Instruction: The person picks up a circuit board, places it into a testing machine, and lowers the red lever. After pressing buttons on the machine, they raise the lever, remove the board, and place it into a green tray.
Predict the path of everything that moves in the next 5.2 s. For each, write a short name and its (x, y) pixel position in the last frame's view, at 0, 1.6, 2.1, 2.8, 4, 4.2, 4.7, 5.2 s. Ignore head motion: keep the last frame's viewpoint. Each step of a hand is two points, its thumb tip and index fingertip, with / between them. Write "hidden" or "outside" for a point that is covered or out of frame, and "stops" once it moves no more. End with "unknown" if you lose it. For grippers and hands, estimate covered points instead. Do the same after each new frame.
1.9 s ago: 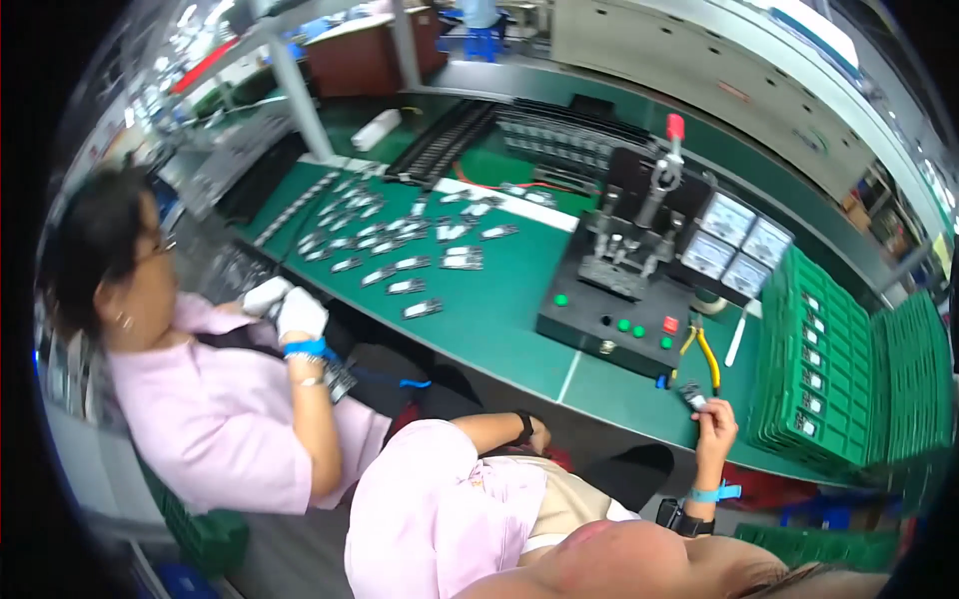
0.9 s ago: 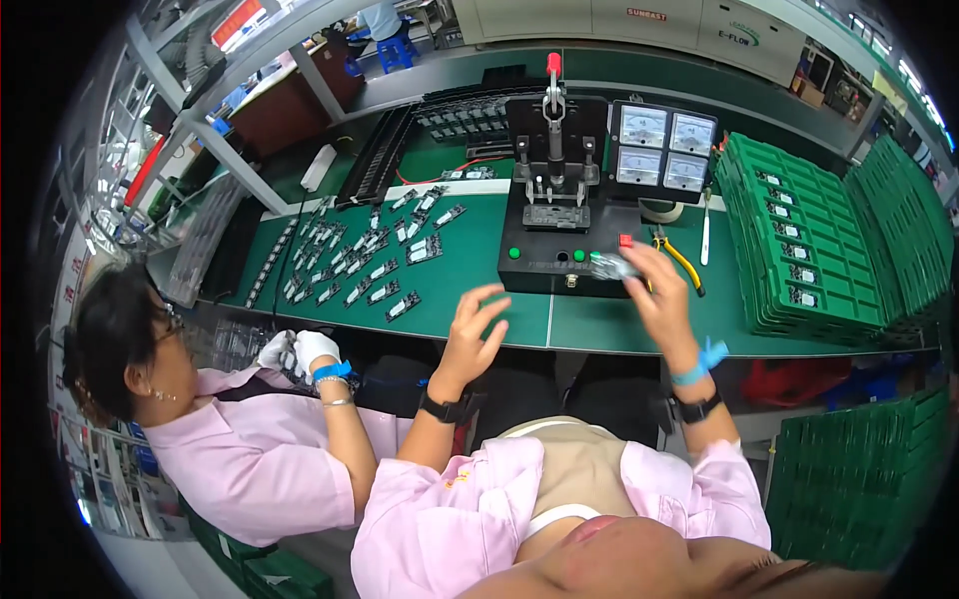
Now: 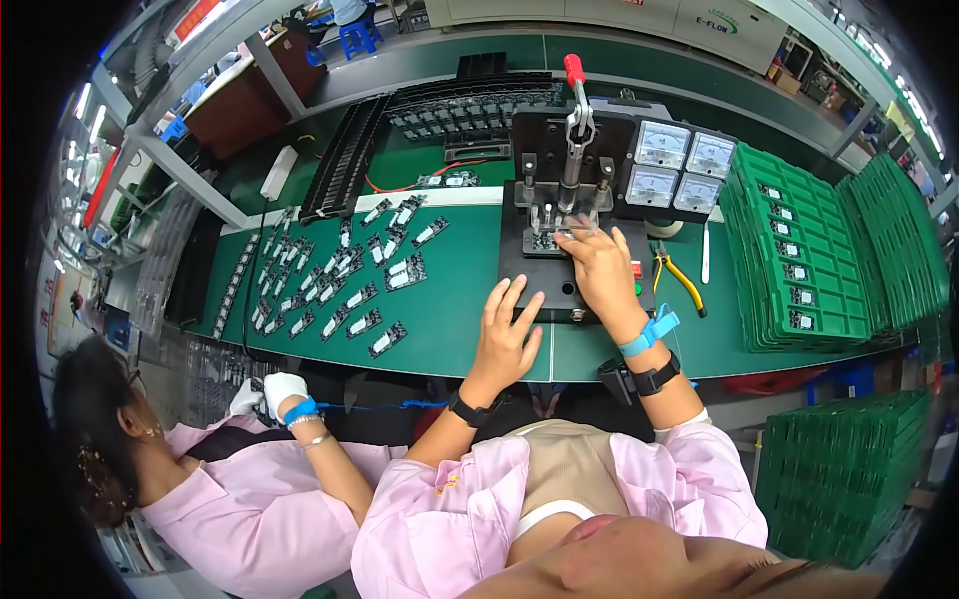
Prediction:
red clamp lever: (574, 69) (579, 211) (574, 69) stops
right hand: (574, 252)/(558, 237) (588, 261)/(583, 204) (574, 326)/(582, 286) (580, 273)/(593, 227) (558, 261)/(560, 256) (556, 257)/(560, 250) (553, 258)/(557, 251) (584, 249)/(571, 234)

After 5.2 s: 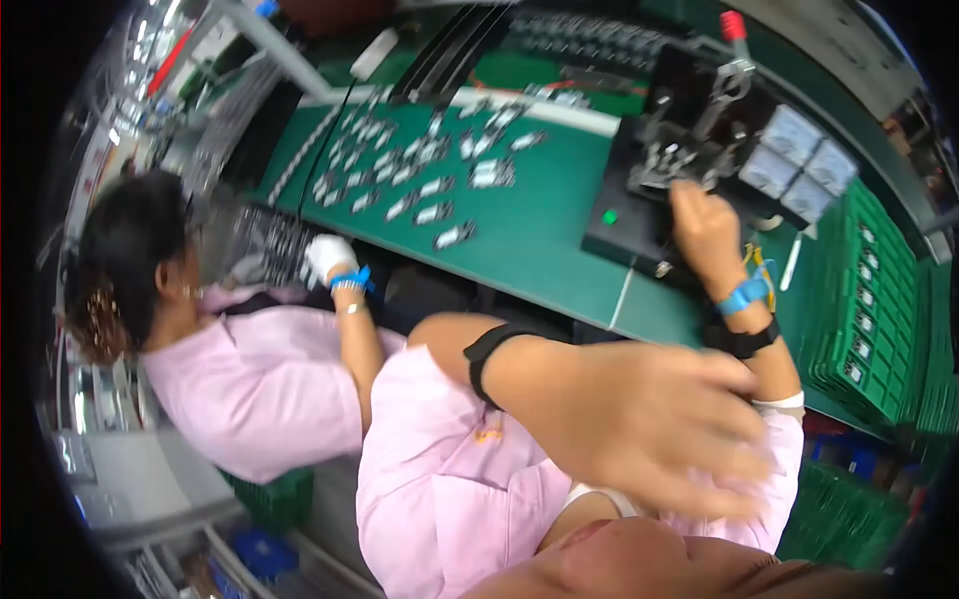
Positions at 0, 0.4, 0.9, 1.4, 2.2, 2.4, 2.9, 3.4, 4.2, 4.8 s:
small circuit board: (677, 180) (762, 283) (873, 391) stops
small circuit board: (454, 235) (454, 235) (448, 234) (581, 249) (698, 233) (698, 229) (660, 188) (673, 192) stops
left hand: (689, 494)/(733, 497) (737, 529)/(768, 542) (444, 242)/(445, 218) (580, 239)/(574, 223) (612, 259)/(631, 229) (611, 259)/(629, 228) (611, 260)/(631, 229) (610, 263)/(630, 233) (604, 256)/(626, 221) (582, 250)/(612, 207)
right hand: (685, 207)/(677, 187) (769, 287)/(773, 268) (876, 401)/(880, 395) (599, 294)/(596, 266) (713, 245)/(714, 233) (707, 241)/(708, 225) (669, 210)/(660, 188) (730, 68)/(759, 45) (666, 271)/(689, 239) (699, 252)/(721, 222)

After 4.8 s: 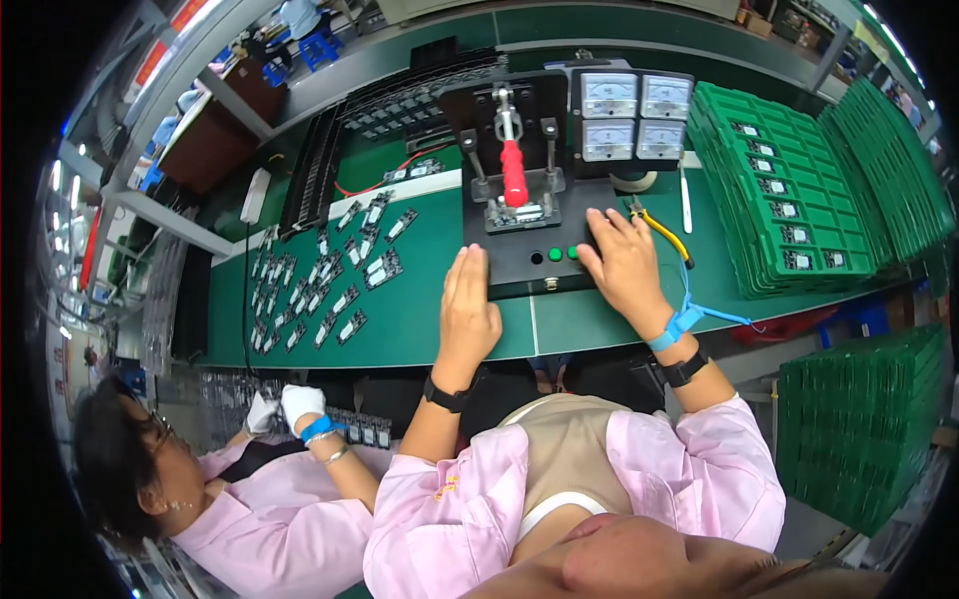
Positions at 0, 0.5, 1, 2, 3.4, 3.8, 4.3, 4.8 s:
red clamp lever: (514, 174) (507, 172) (492, 38) (492, 38) (492, 38) (492, 38) (515, 157) (514, 172)
small circuit board: (526, 213) (526, 213) (526, 213) (511, 203) (828, 237) stops
small circuit board: (351, 326) (351, 326) (350, 323) (395, 316) (519, 208) stops
left hand: (481, 300)/(484, 252) (475, 296)/(482, 255) (363, 335)/(353, 314) (399, 332)/(395, 305) (511, 301)/(501, 266) (510, 302)/(501, 266) stops
right hand: (582, 247)/(586, 210) (509, 228)/(496, 195) (512, 136)/(503, 103) (530, 234)/(519, 216) (534, 225)/(512, 209) (536, 235)/(526, 216) (492, 228)/(465, 187) (569, 274)/(574, 237)

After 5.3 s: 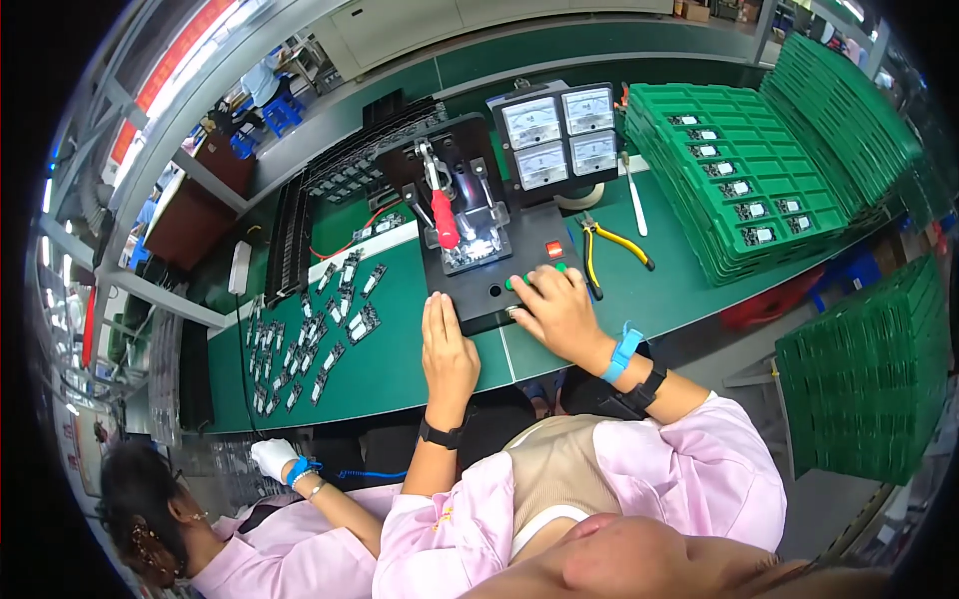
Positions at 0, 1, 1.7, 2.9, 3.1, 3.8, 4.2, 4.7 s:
red clamp lever: (445, 219) (431, 146) (412, 96) (412, 96) (412, 96) (412, 96) (412, 96) (453, 198)
small circuit board: (477, 247) (477, 247) (477, 247) (778, 187) stops
small circuit board: (364, 328) (364, 328) (368, 328) (378, 364) (458, 319) (483, 248) (476, 249) (475, 252)
left hand: (456, 336)/(446, 294) (436, 340)/(415, 298) (375, 354)/(366, 337) (389, 352)/(378, 342) (449, 321)/(451, 308) (485, 324)/(473, 294) stops
right hand: (518, 313)/(515, 275) (454, 265)/(431, 197) (434, 172)/(423, 148) (790, 195)/(788, 177) (581, 288)/(562, 264) (500, 256)/(482, 243) (507, 259)/(490, 243) (443, 152)/(416, 116)

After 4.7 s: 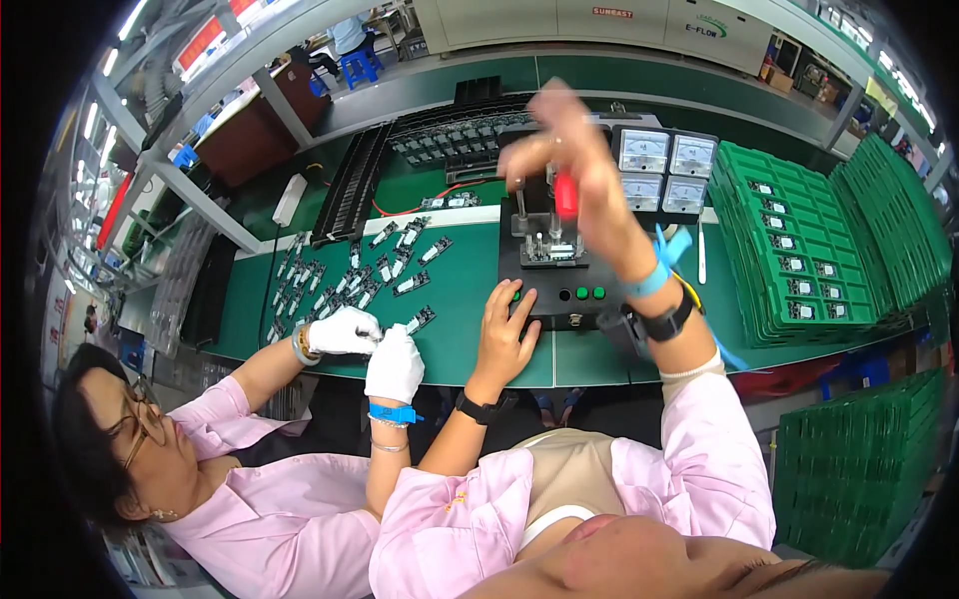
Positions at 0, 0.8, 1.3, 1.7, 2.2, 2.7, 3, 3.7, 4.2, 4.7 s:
red clamp lever: (566, 195) (554, 213) (554, 213) (553, 211) (551, 86) stops
small circuit board: (559, 253) (559, 253) (559, 253) (559, 253) (559, 253) (578, 283) (811, 250) (819, 251) stops
small circuit board: (418, 320) (418, 320) (418, 320) (418, 320) (427, 319) (435, 317) (436, 334) (533, 318) (525, 297) (556, 251)
left hand: (536, 323)/(536, 292) (510, 321)/(516, 284) (494, 328)/(508, 282) (499, 327)/(511, 283) (493, 332)/(491, 291) (450, 336)/(448, 314) (433, 343)/(429, 324) (539, 322)/(533, 317) (527, 315)/(525, 305) (528, 336)/(527, 300)
right hand: (586, 150)/(558, 107) (581, 327)/(585, 289) (575, 282)/(584, 236) (531, 271)/(528, 230) (558, 197)/(548, 161) (607, 284)/(596, 269) (808, 261)/(807, 246) (625, 332)/(612, 306) (553, 309)/(542, 283) (570, 264)/(554, 249)

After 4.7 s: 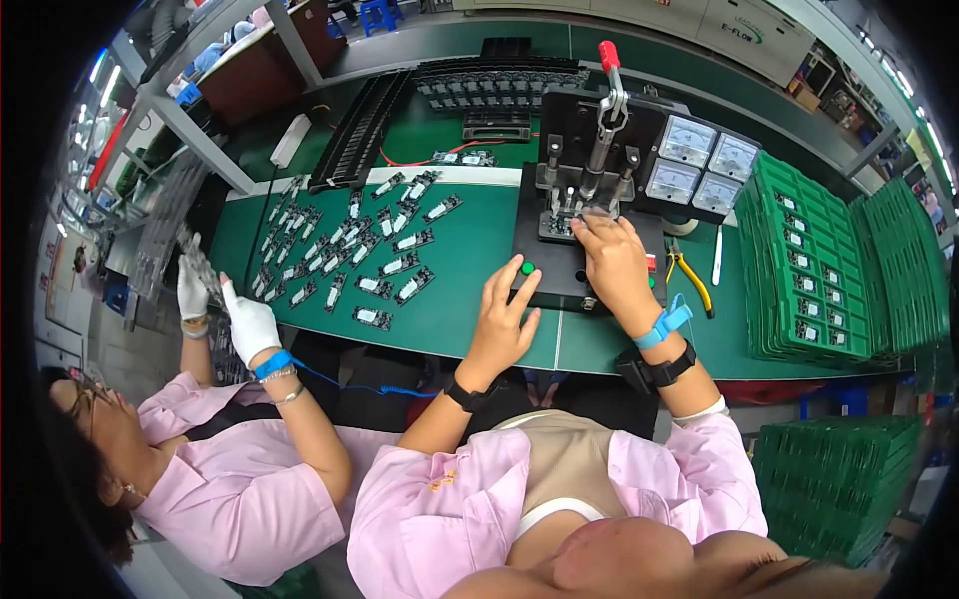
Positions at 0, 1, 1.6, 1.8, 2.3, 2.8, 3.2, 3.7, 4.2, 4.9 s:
red clamp lever: (608, 57) (608, 57) (608, 57) (608, 57) (576, 187) (600, 54) stops
small circuit board: (577, 226) (575, 227) (575, 227) (575, 227) (575, 227) (575, 227) (571, 225) (832, 262) (829, 254) (829, 254)
small circuit board: (414, 285) (414, 285) (414, 285) (414, 285) (414, 285) (405, 269) (430, 279) (429, 290) (472, 299) (572, 224)
left hand: (534, 310)/(539, 272) (528, 308)/(534, 271) (504, 299)/(522, 254) (509, 303)/(522, 256) (509, 302)/(525, 258) (427, 287)/(419, 255) (433, 297)/(431, 265) (433, 302)/(421, 260) (479, 300)/(465, 290) (537, 301)/(542, 266)
right hand: (589, 241)/(574, 223) (637, 287)/(647, 258) (593, 304)/(605, 267) (627, 276)/(643, 244) (556, 247)/(562, 205) (587, 134)/(590, 93) (596, 250)/(585, 230) (842, 275)/(835, 263) (758, 299)/(756, 281) (586, 239)/(572, 221)

